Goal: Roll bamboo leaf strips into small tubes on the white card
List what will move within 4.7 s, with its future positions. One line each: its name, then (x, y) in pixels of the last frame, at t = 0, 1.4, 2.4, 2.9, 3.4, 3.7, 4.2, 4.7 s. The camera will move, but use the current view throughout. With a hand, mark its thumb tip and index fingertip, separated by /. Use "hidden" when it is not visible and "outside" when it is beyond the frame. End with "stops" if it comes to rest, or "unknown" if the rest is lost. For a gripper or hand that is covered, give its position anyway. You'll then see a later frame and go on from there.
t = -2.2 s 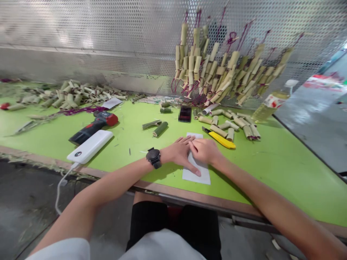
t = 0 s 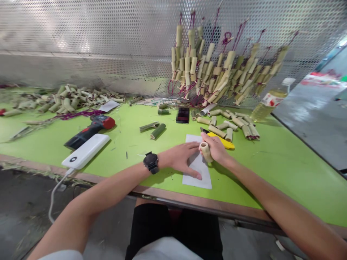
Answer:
left hand: (204, 181)/(207, 151) (203, 149)/(202, 157) (201, 177)/(199, 142) (201, 176)/(199, 141) (202, 175)/(199, 141) stops
right hand: (202, 131)/(202, 148) (197, 135)/(200, 153) (195, 145)/(199, 151) (197, 140)/(201, 147) (195, 141)/(197, 147) (197, 139)/(200, 146) (192, 142)/(195, 150) (197, 138)/(201, 145)

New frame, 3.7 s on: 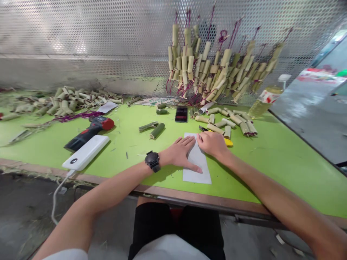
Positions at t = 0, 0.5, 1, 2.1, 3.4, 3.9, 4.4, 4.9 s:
right hand: (197, 137)/(200, 144) (191, 141)/(194, 148) (197, 136)/(200, 143) (189, 144)/(194, 151) (190, 144)/(194, 152) (193, 141)/(198, 149) (196, 139)/(201, 147) (196, 138)/(201, 147)

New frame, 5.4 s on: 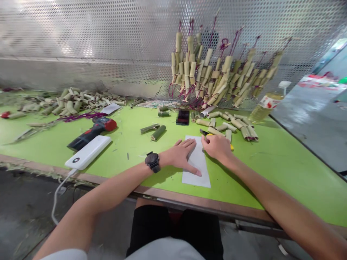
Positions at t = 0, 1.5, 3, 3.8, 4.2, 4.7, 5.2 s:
short pale bamboo tube: hidden (204, 155) (209, 166) (202, 158) (201, 159) (198, 160) (196, 157)
left hand: (201, 174)/(198, 140) (206, 158)/(200, 146) (201, 171)/(199, 141) stops
right hand: (202, 135)/(207, 146) (198, 133)/(197, 152) (194, 148)/(204, 158) (197, 140)/(205, 151) (193, 142)/(200, 151) (191, 147)/(193, 152) (192, 145)/(194, 150)

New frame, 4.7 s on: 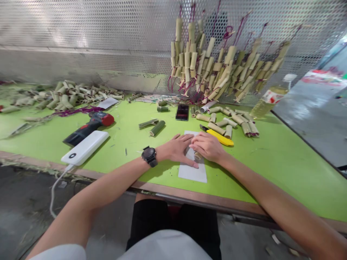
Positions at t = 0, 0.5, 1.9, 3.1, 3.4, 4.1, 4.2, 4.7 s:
short pale bamboo tube: (197, 156) (196, 153) (202, 147) (198, 153) (198, 155) (196, 154) (196, 154) hidden
left hand: (199, 169)/(199, 140) (199, 169)/(199, 140) (199, 146)/(200, 140) (199, 159)/(198, 138) (200, 159)/(199, 138) (200, 156)/(196, 145) (200, 155)/(196, 144) (196, 169)/(197, 144)
right hand: (191, 143)/(193, 148) (192, 141)/(193, 146) (199, 150)/(194, 143) (197, 138)/(193, 139) (197, 139)/(192, 139) (194, 141)/(189, 141) (194, 140)/(190, 139) (191, 143)/(189, 146)

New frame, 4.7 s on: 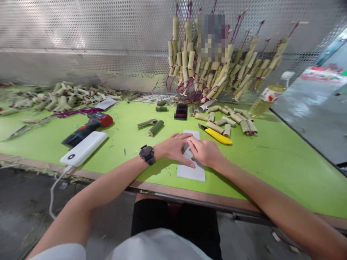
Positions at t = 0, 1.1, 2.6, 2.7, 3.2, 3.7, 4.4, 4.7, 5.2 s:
short pale bamboo tube: hidden (199, 154) (200, 148) (201, 148) (203, 148) hidden hidden hidden (202, 146)
left hand: (194, 168)/(195, 143) (197, 164)/(197, 137) (197, 146)/(193, 147) (197, 144)/(193, 146) (199, 145)/(202, 145) (200, 145)/(200, 147) (197, 144)/(197, 146) (198, 143)/(198, 147) (192, 140)/(197, 133)
right hand: (189, 142)/(188, 145) (193, 133)/(195, 146) (197, 130)/(195, 144) (199, 127)/(195, 142) (202, 126)/(197, 138) (201, 127)/(197, 140) (201, 128)/(197, 138) stops

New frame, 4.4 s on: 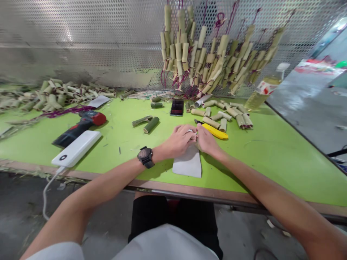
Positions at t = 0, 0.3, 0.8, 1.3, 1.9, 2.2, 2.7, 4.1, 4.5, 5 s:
short pale bamboo tube: hidden hidden (198, 142) (192, 141) (193, 144) (192, 145) hidden hidden hidden hidden
left hand: (193, 139)/(193, 142) (194, 139)/(194, 142) (188, 136)/(192, 129) (195, 147)/(191, 138) (191, 146)/(190, 141) (194, 151)/(190, 140) (193, 162)/(192, 133) (193, 163)/(192, 133) stops
right hand: (197, 123)/(193, 134) (201, 120)/(196, 132) (199, 122)/(195, 133) (193, 126)/(193, 136) (192, 128)/(192, 137) (191, 130)/(192, 137) (188, 137)/(188, 139) (191, 132)/(189, 130) (190, 133)/(189, 131) (191, 131)/(191, 128)

